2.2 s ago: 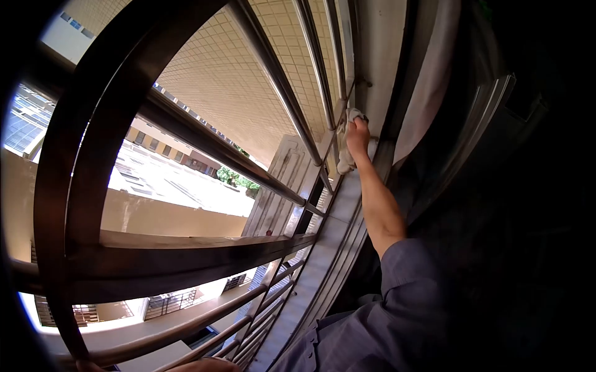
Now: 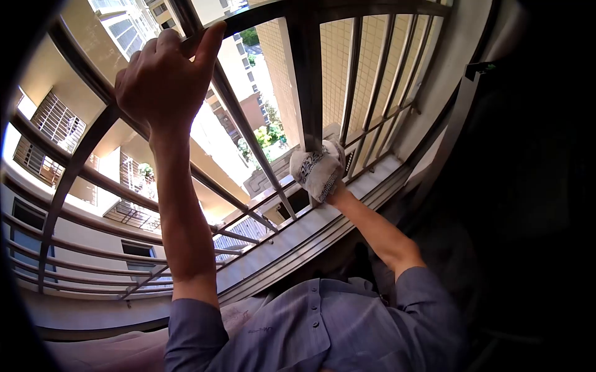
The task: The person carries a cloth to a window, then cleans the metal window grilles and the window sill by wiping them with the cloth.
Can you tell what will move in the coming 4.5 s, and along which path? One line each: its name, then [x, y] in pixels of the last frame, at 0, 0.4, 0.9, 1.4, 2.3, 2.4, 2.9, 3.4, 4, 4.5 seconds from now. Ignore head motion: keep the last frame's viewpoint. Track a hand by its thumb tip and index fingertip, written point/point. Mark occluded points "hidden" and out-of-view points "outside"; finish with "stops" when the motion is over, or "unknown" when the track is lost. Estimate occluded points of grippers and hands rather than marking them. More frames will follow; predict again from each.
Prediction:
grey cloth with blue patterned border: [319, 169] [302, 90] [288, 189] [239, 70] [295, 178] [285, 179] [242, 154] [180, 168] [172, 194] [217, 214]
left hand: [223, 31]/[178, 56] [212, 30]/[175, 61] [211, 25]/[179, 70] [189, 21]/[186, 50] [221, 56]/[184, 50] [215, 63]/[178, 40] [164, 225]/[163, 229] [209, 270]/[209, 271] [235, 274]/[236, 276] [238, 282]/[239, 285]
right hand: [305, 162]/[297, 148] [285, 107]/[280, 94] [281, 195]/[278, 185] [216, 113]/[211, 95] [270, 176]/[266, 160] [276, 181]/[273, 162] [233, 161]/[234, 158] [193, 118]/[168, 119] [149, 161]/[163, 137] [210, 195]/[213, 188]

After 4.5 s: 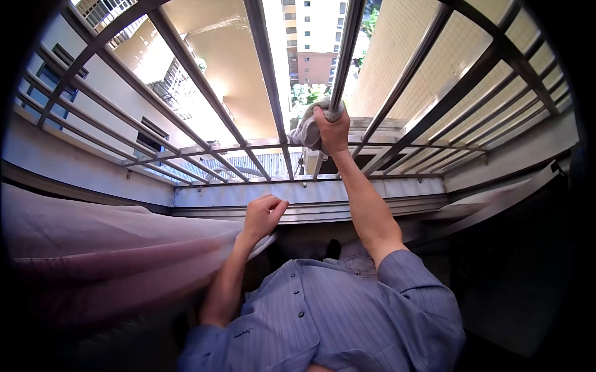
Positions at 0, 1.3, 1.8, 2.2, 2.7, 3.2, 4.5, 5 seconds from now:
grey cloth with blue patterned border: [309, 126] [244, 102] [293, 149] [296, 147] [303, 163] [228, 125] [257, 142] [261, 148]
left hand: [286, 203]/[282, 207] [253, 220]/[251, 222] [260, 234]/[258, 236] [241, 235]/[240, 240] [246, 235]/[245, 237] [224, 222]/[224, 226] [181, 110]/[180, 112] [181, 109]/[181, 111]
right hand: [316, 105]/[322, 101] [250, 69]/[257, 68] [291, 148]/[289, 136] [283, 154]/[285, 141] [298, 192]/[295, 181] [205, 122]/[215, 124] [251, 155]/[243, 147] [265, 173]/[257, 158]

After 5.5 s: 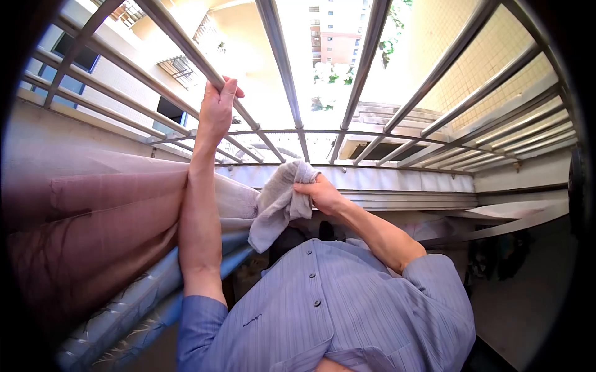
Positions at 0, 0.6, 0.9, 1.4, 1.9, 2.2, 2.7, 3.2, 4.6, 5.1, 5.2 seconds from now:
grey cloth with blue patterned border: [281, 199] [171, 17] [174, 54] [254, 126] [299, 131] [263, 139] [199, 103] [167, 73] [161, 98] [193, 119] [214, 126]
left hand: [233, 78]/[234, 82] [234, 82]/[233, 75] [229, 107]/[223, 100] [187, 91]/[178, 88] [191, 90]/[190, 92] [191, 90]/[189, 92] [153, 131]/[158, 128] [140, 150]/[142, 147] [146, 150]/[145, 146] [151, 150]/[152, 148] [153, 150]/[155, 148]
right hand: [293, 184]/[286, 176] [126, 48]/[148, 41] [153, 30]/[165, 38] [249, 128]/[247, 120] [293, 138]/[287, 125] [248, 149]/[248, 147] [189, 117]/[188, 107] [155, 68]/[155, 64] [140, 111]/[150, 95] [174, 113]/[181, 112] [195, 128]/[202, 126]

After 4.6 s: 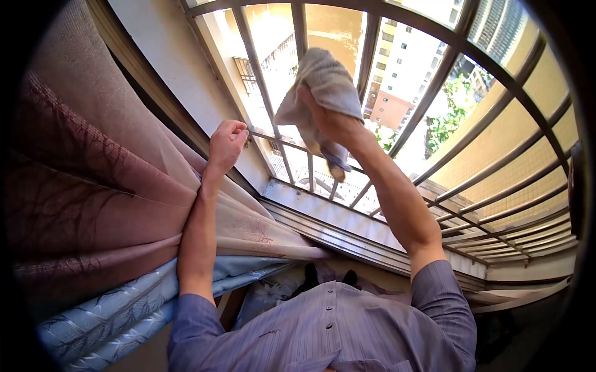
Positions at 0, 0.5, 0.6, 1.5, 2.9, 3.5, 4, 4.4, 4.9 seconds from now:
grey cloth with blue patterned border: [324, 93] [311, 128] [320, 145] [336, 179] [293, 140] [263, 168] [241, 80] [272, 145] [328, 222]
left hand: [245, 131]/[244, 127] [251, 135]/[250, 133] [254, 136]/[253, 135] [255, 143]/[255, 141] [252, 139]/[251, 136] [227, 126]/[229, 125] [216, 121]/[220, 122] [227, 125]/[229, 125] [243, 134]/[245, 134]
right hand: [300, 91]/[306, 81] [296, 112]/[300, 115] [300, 137]/[306, 139] [325, 177]/[326, 177] [289, 142]/[290, 138] [269, 145]/[265, 146] [229, 81]/[227, 75] [272, 158]/[267, 147] [334, 209]/[330, 203]

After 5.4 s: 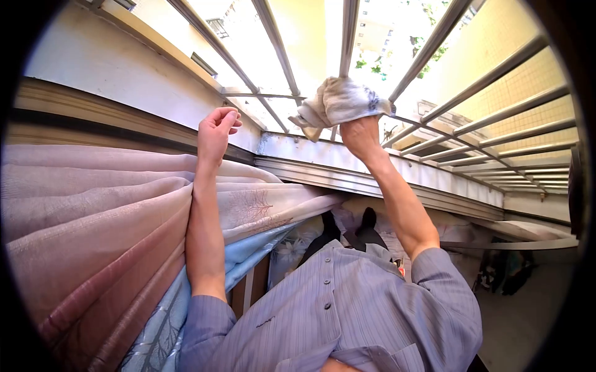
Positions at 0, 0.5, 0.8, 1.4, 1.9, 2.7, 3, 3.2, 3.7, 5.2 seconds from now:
grey cloth with blue patterned border: [339, 104] [333, 152] [311, 162] [353, 183] [280, 121] [294, 134] [261, 124] [244, 115] [286, 128] [348, 121]
left hand: [232, 112]/[238, 111] [273, 137]/[279, 142] [292, 159]/[310, 165] [349, 188]/[349, 166] [216, 115]/[218, 112] [206, 124]/[210, 119] [201, 126]/[205, 122] [198, 126]/[201, 121] [208, 117]/[212, 112] [304, 97]/[284, 75]
right hand: [342, 124]/[339, 113] [338, 149]/[334, 141] [292, 206]/[294, 197] [329, 190]/[335, 172] [279, 108]/[281, 100] [288, 131]/[288, 128] [257, 114]/[258, 113] [233, 113]/[234, 109] [283, 116]/[283, 114] [327, 127]/[333, 110]

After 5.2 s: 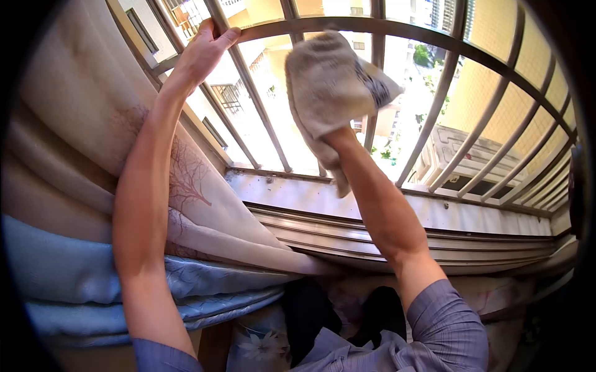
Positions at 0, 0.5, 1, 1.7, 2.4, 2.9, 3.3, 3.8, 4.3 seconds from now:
grey cloth with blue patterned border: [332, 88] [320, 171] [383, 72] [430, 143] [436, 174] [443, 166] [500, 169] [492, 161] [554, 133]
left hand: [240, 28]/[224, 22] [227, 23]/[200, 22] [312, 20]/outside [390, 33]/outside [384, 29]/[348, 0] [371, 26]/outside [396, 5]/outside [543, 93]/[542, 64] [555, 99]/[522, 60]
right hand: [293, 100]/[301, 70] [308, 153]/[313, 151] [344, 64]/[359, 36] [413, 134]/[427, 110] [434, 146]/[444, 141] [441, 141]/[446, 132] [502, 140]/[509, 129] [489, 143]/[493, 140] [549, 115]/[551, 111]

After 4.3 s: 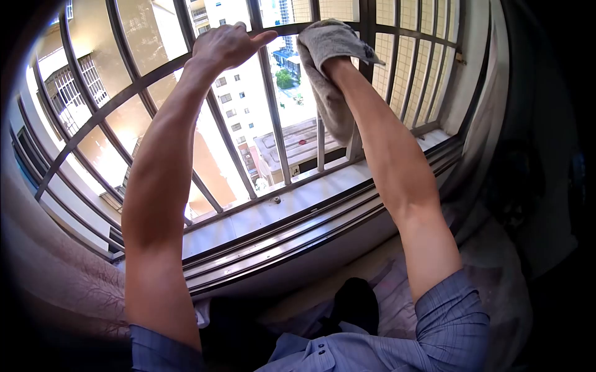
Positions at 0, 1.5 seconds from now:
grey cloth with blue patterned border: [331, 60] [361, 89]
right hand: [309, 53]/[317, 45] [348, 82]/[356, 80]

